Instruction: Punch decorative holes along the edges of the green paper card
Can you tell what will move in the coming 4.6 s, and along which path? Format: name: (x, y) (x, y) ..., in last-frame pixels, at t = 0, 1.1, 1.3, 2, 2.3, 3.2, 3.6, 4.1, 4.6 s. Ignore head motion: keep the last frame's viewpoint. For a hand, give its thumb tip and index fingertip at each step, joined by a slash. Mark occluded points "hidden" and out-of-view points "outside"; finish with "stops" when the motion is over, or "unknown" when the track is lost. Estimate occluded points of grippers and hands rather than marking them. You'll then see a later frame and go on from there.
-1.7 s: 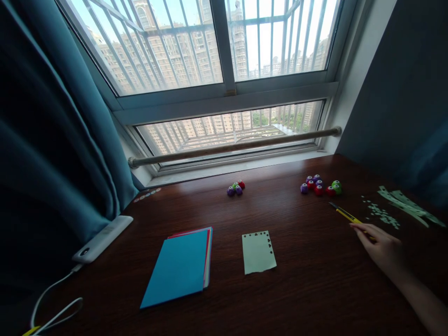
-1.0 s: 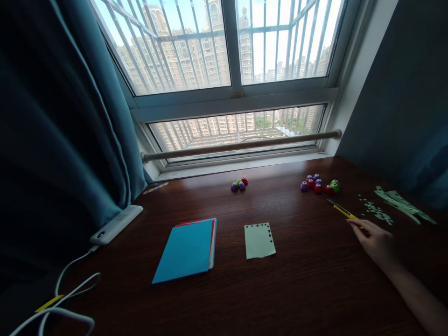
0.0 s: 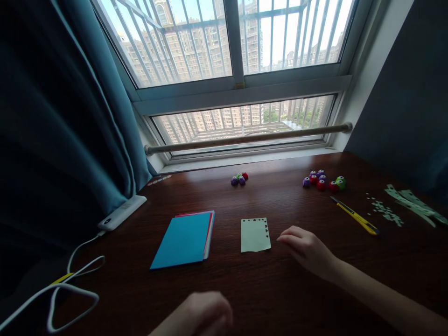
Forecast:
green paper card: (255, 235) (255, 235) (255, 235) (257, 234) (257, 235) (254, 227) stops
purple craft punch: (242, 181) (242, 181) (242, 181) (263, 196) (285, 211) (279, 219) (276, 225) stops
right hand: (288, 243)/(279, 244) (262, 212)/(259, 212) (246, 188)/(248, 186) (261, 198)/(262, 193) (284, 218)/(283, 210) (280, 226)/(278, 216) (276, 231)/(272, 222) stops

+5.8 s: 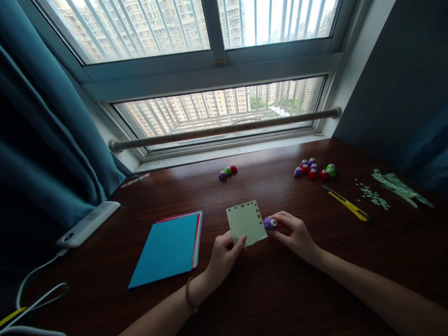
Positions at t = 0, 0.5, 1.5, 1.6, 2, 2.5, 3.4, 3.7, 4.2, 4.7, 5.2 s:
purple craft punch: (270, 223) (269, 228) (266, 230) (266, 231) (266, 232) (265, 232) (267, 230) (268, 229) hidden hidden hidden
left hand: (244, 237)/(244, 251) (244, 237)/(244, 251) (248, 237)/(247, 249) (249, 237)/(247, 249) (251, 240)/(243, 233) (257, 251)/(261, 234) (258, 252)/(265, 236) (257, 252)/(263, 235) (263, 244)/(271, 225) (265, 243)/(272, 225) (269, 250)/(271, 226)
right hand: (272, 231)/(268, 222) (272, 233)/(266, 222) (271, 235)/(263, 225) (270, 236)/(263, 226) (270, 237)/(264, 228) (270, 236)/(265, 229) (271, 234)/(265, 227) (271, 235)/(265, 222) (272, 234)/(264, 228) (270, 237)/(264, 232) (273, 243)/(264, 231)

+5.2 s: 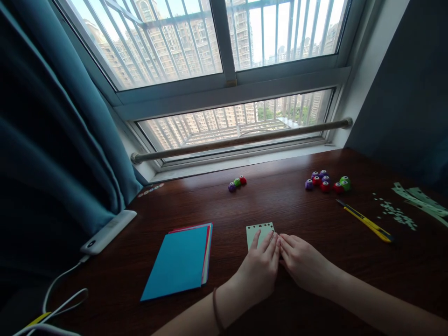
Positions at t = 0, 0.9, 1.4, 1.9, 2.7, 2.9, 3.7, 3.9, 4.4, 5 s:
purple craft punch: hidden hidden hidden (276, 247) (302, 203) (304, 203) (309, 189) stops
left hand: (281, 270)/(283, 243) (280, 270)/(283, 243) (277, 264)/(282, 242) (274, 259)/(279, 236) (266, 245)/(272, 237) (263, 242)/(268, 237) stops
right hand: (285, 262)/(276, 248) (283, 255)/(276, 247) (284, 253)/(278, 251) (280, 249)/(277, 250) (302, 204)/(302, 197) (303, 204)/(305, 197) (293, 217)/(291, 215) (278, 245)/(278, 244) (279, 244)/(279, 245) (289, 226)/(288, 228)

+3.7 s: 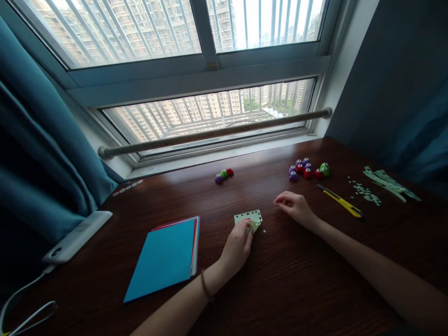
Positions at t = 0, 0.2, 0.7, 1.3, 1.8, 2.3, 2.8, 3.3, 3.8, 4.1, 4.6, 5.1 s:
purple craft punch: (218, 179) (218, 179) (218, 179) (218, 179) (218, 179) (218, 179) (218, 179) (217, 181) (227, 189) (262, 209) (273, 215) (271, 213)
left hand: (251, 230)/(256, 228) (250, 230)/(255, 226) (251, 230)/(256, 226) (251, 230)/(255, 227) (254, 234)/(257, 231) (257, 236)/(258, 232) (262, 244)/(259, 235) (261, 245)/(259, 234) (260, 244)/(259, 233) (260, 244)/(260, 234) (255, 236)/(260, 235) (252, 245)/(257, 226)
right hand: (278, 203)/(276, 202) (265, 231)/(265, 229) (266, 229)/(265, 231) (275, 212)/(273, 214) (348, 176)/(347, 177) (338, 172)/(335, 171) (251, 185)/(248, 185) (216, 182)/(215, 176) (227, 192)/(227, 186) (260, 217)/(255, 204) (269, 222)/(268, 209) (269, 220)/(270, 209)

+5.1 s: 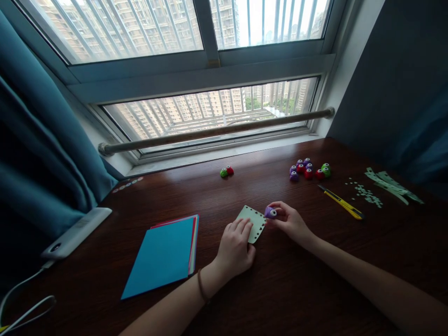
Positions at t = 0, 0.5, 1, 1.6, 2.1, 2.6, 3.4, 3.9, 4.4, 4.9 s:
green paper card: (251, 224) (257, 225) (252, 214) (247, 203) stops
purple craft punch: (271, 213) (277, 208) (279, 207) (270, 214) stops
left hand: (250, 245)/(256, 225) (243, 235)/(253, 228) (239, 221)/(246, 213) (244, 230)/(250, 213) unknown
right hand: (268, 221)/(270, 210) (271, 212)/(274, 210) (273, 211)/(276, 209) (269, 221)/(269, 210) stops

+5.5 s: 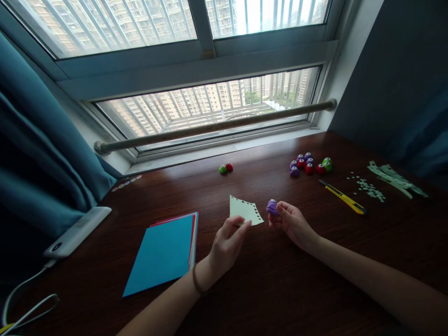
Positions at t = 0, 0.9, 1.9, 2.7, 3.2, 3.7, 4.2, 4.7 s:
purple craft punch: (272, 207) (269, 219) (266, 221) (266, 222) (265, 225) (265, 225) (266, 227) (267, 222)
left hand: (241, 231)/(252, 223) (244, 247)/(255, 237) (243, 241)/(254, 230) (251, 236)/(256, 233) (252, 236)/(255, 233) (255, 238)/(255, 230) (264, 248)/(266, 223) (266, 246)/(272, 226)
right hand: (278, 207)/(275, 212) (272, 222)/(274, 221) (268, 229)/(269, 221) (267, 227)/(267, 220) (268, 230)/(266, 223) (268, 232)/(267, 222) (267, 234)/(266, 228) (272, 238)/(271, 235)

